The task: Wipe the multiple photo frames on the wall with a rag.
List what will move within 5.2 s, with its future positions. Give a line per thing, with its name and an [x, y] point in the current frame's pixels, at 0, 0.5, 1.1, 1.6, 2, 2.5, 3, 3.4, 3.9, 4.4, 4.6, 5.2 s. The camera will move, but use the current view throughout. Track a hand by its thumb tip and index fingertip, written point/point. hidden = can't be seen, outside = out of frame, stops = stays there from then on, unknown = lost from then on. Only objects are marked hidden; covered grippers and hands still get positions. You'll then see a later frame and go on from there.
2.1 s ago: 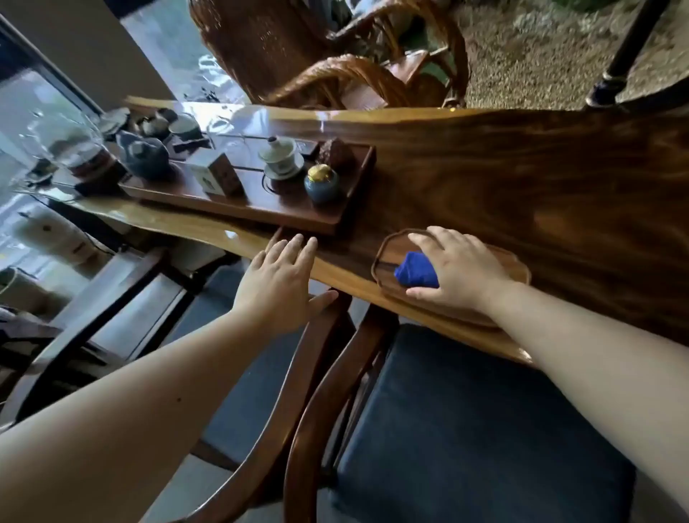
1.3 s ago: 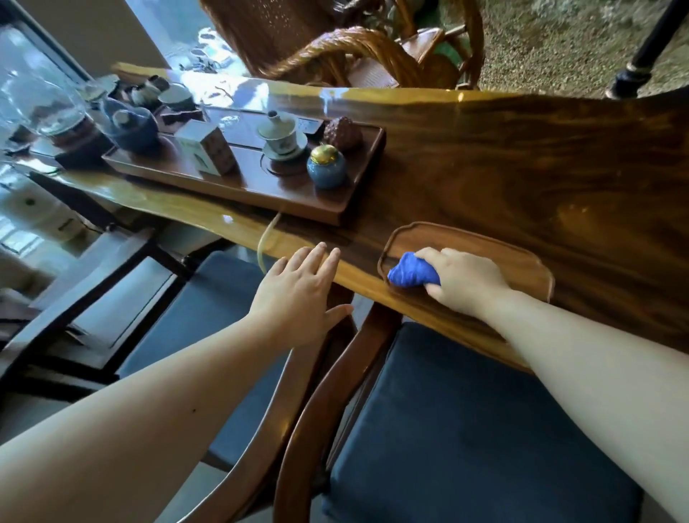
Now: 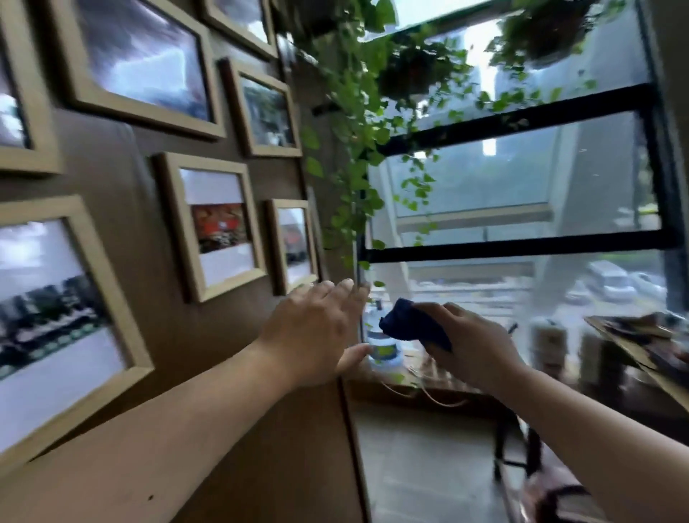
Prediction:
blue rag: [413, 325] [227, 304] outside outside [35, 257] [33, 312] [33, 352] [16, 411] [116, 364] outside outside outside
left hand: [371, 348]/[354, 287] [131, 343]/[111, 292] outside outside outside outside outside outside outside outside unknown
right hand: [420, 344]/[411, 307] [236, 323]/[229, 283] outside outside [39, 293]/[24, 241] [45, 354]/[22, 299] [58, 383]/[20, 348] [56, 442]/[4, 402] [144, 390]/[114, 361] outside outside outside

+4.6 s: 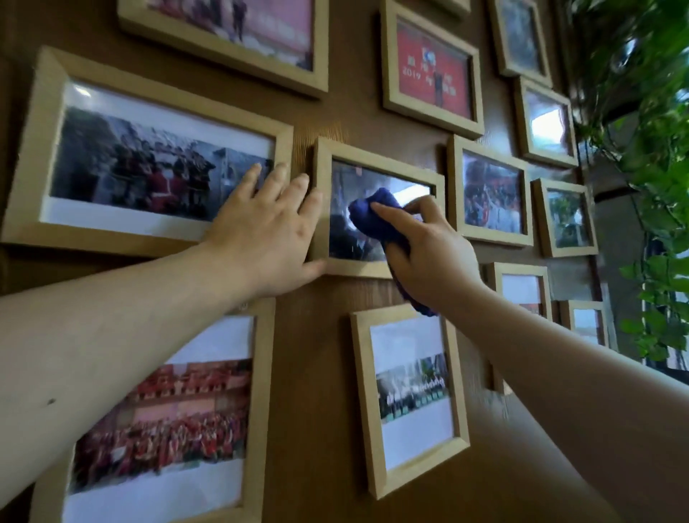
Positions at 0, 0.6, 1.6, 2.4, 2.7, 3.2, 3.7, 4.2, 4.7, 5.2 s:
blue rag: [380, 219] [373, 212] [397, 205] [366, 245] [417, 238] [243, 149] [88, 111] [215, 161] [225, 196] [172, 205]
left hand: [339, 257]/[317, 175] [342, 260]/[328, 185] [340, 262]/[328, 184] [340, 259]/[328, 185] [328, 252]/[315, 174] [125, 229]/[93, 134] [80, 226]/[25, 111] [74, 231]/[25, 112] [80, 237]/[24, 114] [81, 239]/[27, 121]
right hand: [384, 239]/[378, 199] [379, 232]/[378, 189] [397, 220]/[398, 181] [377, 264]/[361, 227] [421, 258]/[414, 221] [257, 180]/[241, 122] [107, 143]/[72, 76] [223, 189]/[209, 136] [243, 229]/[216, 189] [188, 234]/[163, 199]

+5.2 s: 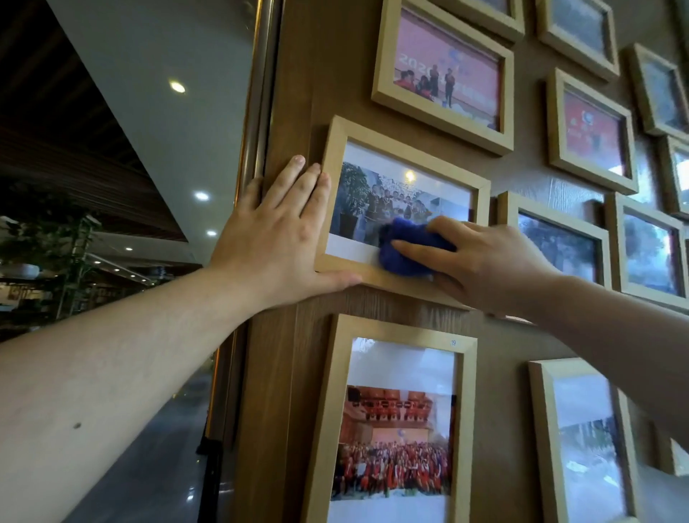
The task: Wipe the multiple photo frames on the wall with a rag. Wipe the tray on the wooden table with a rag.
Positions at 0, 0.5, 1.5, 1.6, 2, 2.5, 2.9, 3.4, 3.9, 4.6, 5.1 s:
blue rag: [412, 247] [425, 334] [408, 391] [439, 410] [386, 428] [377, 472] outside [451, 518] [549, 502] outside hidden
left hand: [364, 272]/[321, 173] [371, 389]/[363, 290] [356, 417]/[351, 315] [355, 415]/[351, 315] [350, 394]/[352, 314] [347, 393]/[353, 314] [348, 392]/[354, 313] [349, 396]/[353, 315] [472, 511]/[464, 410] outside unknown
right hand: [427, 274]/[401, 240] [444, 362]/[417, 317] [428, 426]/[406, 382] [452, 442]/[432, 396] [411, 464]/[387, 419] [403, 503]/[369, 464] outside/[353, 522] outside/[444, 512] outside/[548, 459] outside unknown

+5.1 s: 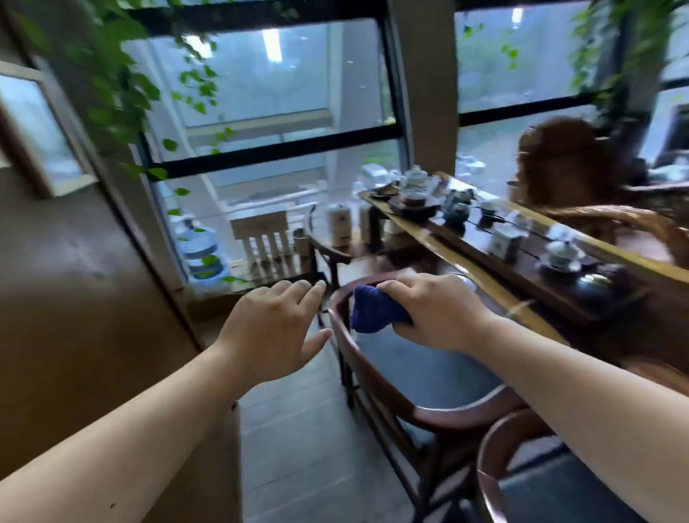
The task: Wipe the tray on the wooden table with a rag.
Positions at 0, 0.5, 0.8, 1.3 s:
blue rag: [377, 308] [637, 371] outside [686, 408]
left hand: [326, 332]/[309, 292] [595, 388]/[567, 337] [663, 426]/[645, 374] [659, 413]/[651, 369]
right hand: [397, 325]/[384, 295] [658, 393]/[643, 362] outside outside

